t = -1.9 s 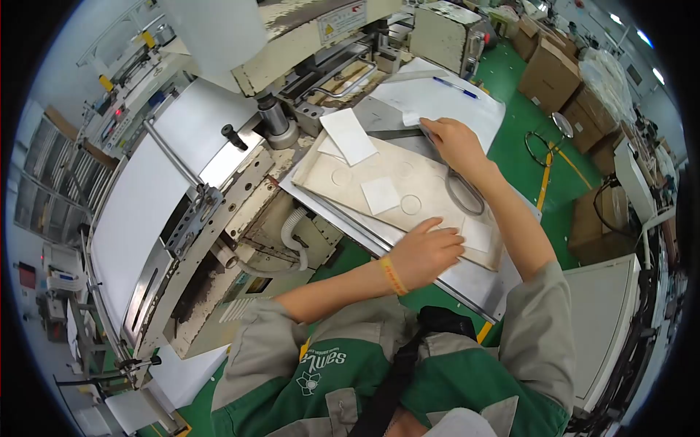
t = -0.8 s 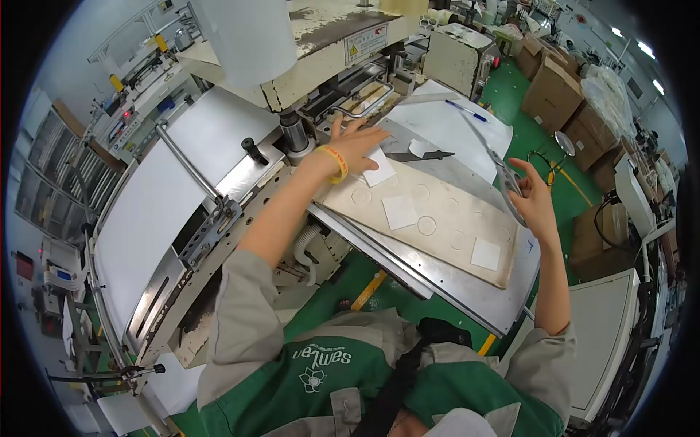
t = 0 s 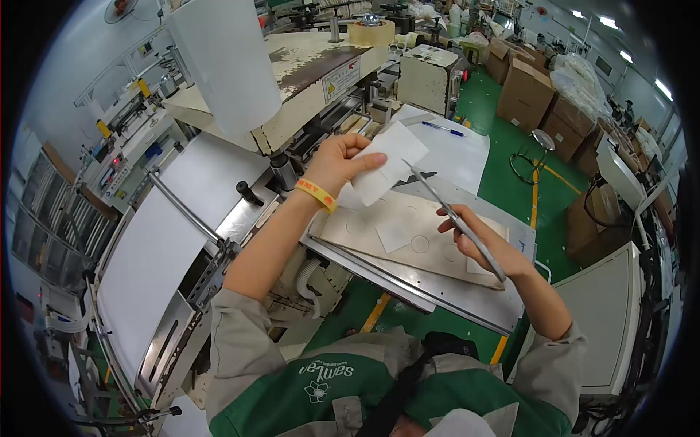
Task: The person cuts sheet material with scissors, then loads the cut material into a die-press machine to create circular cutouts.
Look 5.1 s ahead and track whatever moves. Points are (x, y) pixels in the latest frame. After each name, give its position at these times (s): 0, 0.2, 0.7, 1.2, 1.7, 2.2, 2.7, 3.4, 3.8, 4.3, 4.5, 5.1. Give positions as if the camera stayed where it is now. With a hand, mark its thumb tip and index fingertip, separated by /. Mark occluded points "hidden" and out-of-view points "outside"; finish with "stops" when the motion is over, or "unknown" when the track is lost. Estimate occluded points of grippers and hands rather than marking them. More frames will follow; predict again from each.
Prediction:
large metal scissors: (451, 214) (439, 210) (438, 215) (433, 223) (433, 223) (479, 187) (447, 160) stops
white rectangular pad: (383, 169) (390, 184) (390, 190) (390, 206) (388, 219) stops
white square adhesive patch: hidden hidden hidden hidden (420, 201) (421, 201) (432, 181) (458, 204) (461, 203) (481, 250) (485, 258) (484, 261)
left hand: (384, 159)/(377, 154) (392, 174)/(385, 166) (391, 182)/(384, 172) (392, 193)/(375, 178) (405, 200)/(385, 171) (412, 198)/(400, 188) (422, 191)/(420, 185) (456, 213)/(447, 201) (446, 214)/(442, 202) (455, 242)/(472, 242) (460, 250)/(476, 250) (464, 255)/(477, 253)
right hand: (459, 238)/(444, 214) (440, 238)/(432, 211) (437, 244)/(431, 216) (433, 245)/(437, 241) (429, 227)/(441, 247) (474, 202)/(485, 187) (453, 188)/(450, 179) (470, 219)/(466, 211) (479, 199)/(475, 200) (500, 236)/(493, 239) (503, 253)/(498, 254) (498, 254)/(497, 257)

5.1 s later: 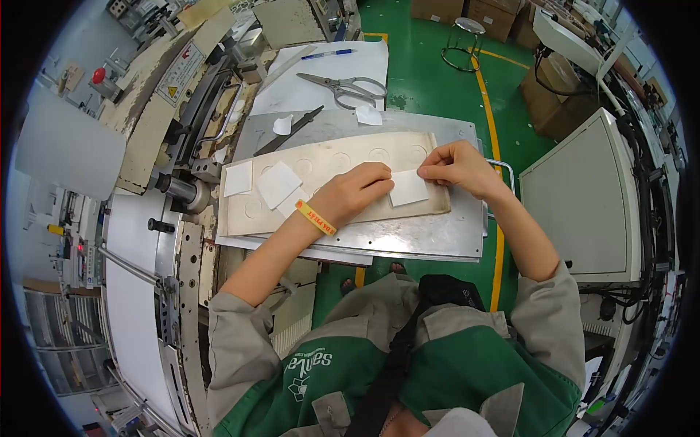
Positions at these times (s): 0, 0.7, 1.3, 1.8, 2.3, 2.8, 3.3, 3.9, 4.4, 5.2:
large metal scissors: (338, 85) (338, 85) (338, 85) (338, 85) (338, 85) (334, 86) (325, 45) (155, 186) (178, 211) (142, 220)
white rectangular pad: (279, 184) (279, 184) (279, 184) (282, 177) (245, 171) (249, 133) stops
left hand: (375, 192)/(390, 184) (377, 195)/(386, 186) (405, 228)/(410, 190) (277, 188)/(271, 169) (235, 173)/(228, 166) (185, 158)/(170, 148) (87, 212)/(76, 208) (56, 199)/(58, 190) (95, 201)/(96, 204) (94, 227)/(92, 226)
right hand: (423, 173)/(426, 175) (422, 175)/(427, 176) (423, 185)/(426, 180) (313, 122)/(303, 117) (300, 118)/(291, 117) (342, 97)/(326, 87) (314, 75)/(317, 40) (142, 210)/(144, 216) (167, 224)/(176, 235) (133, 229)/(145, 238)

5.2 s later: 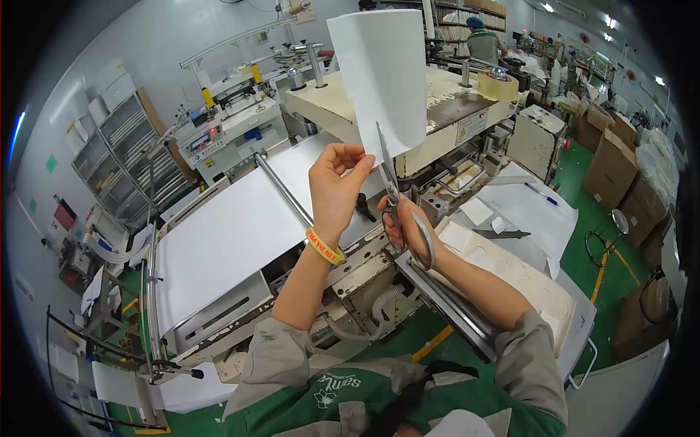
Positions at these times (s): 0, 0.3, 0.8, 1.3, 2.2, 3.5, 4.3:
large metal scissors: (395, 197) (403, 196) (425, 144) (493, 178) (525, 231) stops
white square pad: (487, 274) (487, 274) (487, 274) (487, 274) (487, 274) (487, 274) (408, 371)
small white paper square: hidden hidden (363, 141) (399, 219) (418, 332) hidden hidden
left hand: (371, 157)/(363, 153) (358, 151)/(349, 144) (348, 141)/(345, 133) (395, 217)/(392, 203) (418, 331)/(409, 320) (551, 309)/(558, 288) (406, 373)/(401, 366)
right hand: (401, 199)/(381, 209) (403, 206)/(399, 212) (418, 143)/(439, 174) (487, 204)/(500, 194) (533, 232)/(532, 218) (560, 366)/(566, 346) (523, 344)/(531, 322)

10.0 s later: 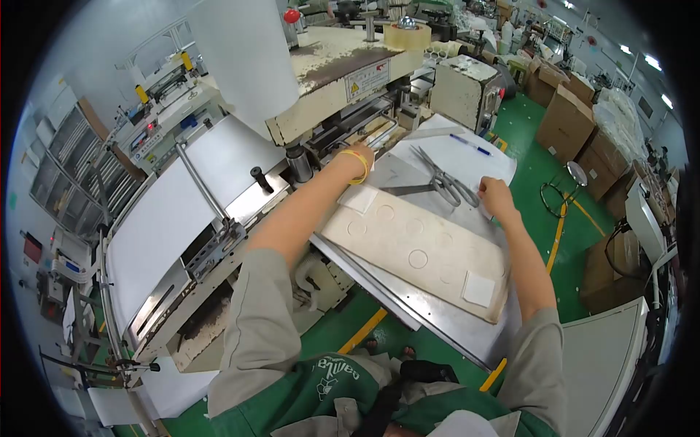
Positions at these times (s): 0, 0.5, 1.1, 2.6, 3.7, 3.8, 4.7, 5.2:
white rectangular pad: (404, 160) (433, 189) (404, 193) hidden hidden hidden hidden hidden
bunch of white backing paper scraps: (481, 193) (452, 135) hidden hidden (593, 218) (593, 211) (567, 116) (547, 86)
left hand: (359, 167)/(360, 159) (411, 200)/(421, 178) (324, 268)/(324, 252) (319, 315)/(318, 307) (462, 341)/(456, 343) (471, 326)/(465, 328) (510, 177)/(507, 178) (513, 96)/(511, 97)
right hand: (481, 194)/(483, 192) (450, 139)/(450, 139) (373, 153)/(386, 140) (356, 168)/(351, 163) (595, 221)/(595, 221) (595, 213)/(594, 212) (569, 116)/(568, 116) (547, 84)/(547, 84)

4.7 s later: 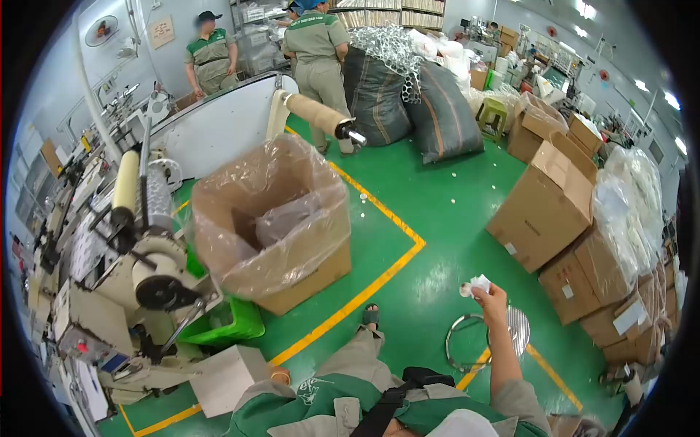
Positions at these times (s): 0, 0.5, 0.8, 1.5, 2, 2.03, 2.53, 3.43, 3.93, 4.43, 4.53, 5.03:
bunch of white backing paper scraps: (476, 286) (490, 164) (460, 94) (394, 59) hidden hidden hidden hidden hidden hidden hidden hidden
left hand: (287, 371)/(287, 368) (405, 192)/(404, 192) (395, 175)/(393, 176) (393, 93)/(391, 95) (396, 87)/(393, 89) (396, 88)/(393, 91) (427, 129)/(424, 134) (476, 236)/(474, 241) (449, 348)/(448, 351) outside outside outside
right hand: (474, 293)/(476, 287) (489, 164)/(490, 163) (460, 95)/(460, 95) (394, 60)/(394, 60) (389, 79)/(387, 81) (388, 80)/(386, 82) (391, 60)/(388, 61) (384, 177)/(383, 178) (298, 256)/(287, 252) (258, 280)/(258, 278) (263, 278)/(264, 278) (139, 353)/(142, 348)

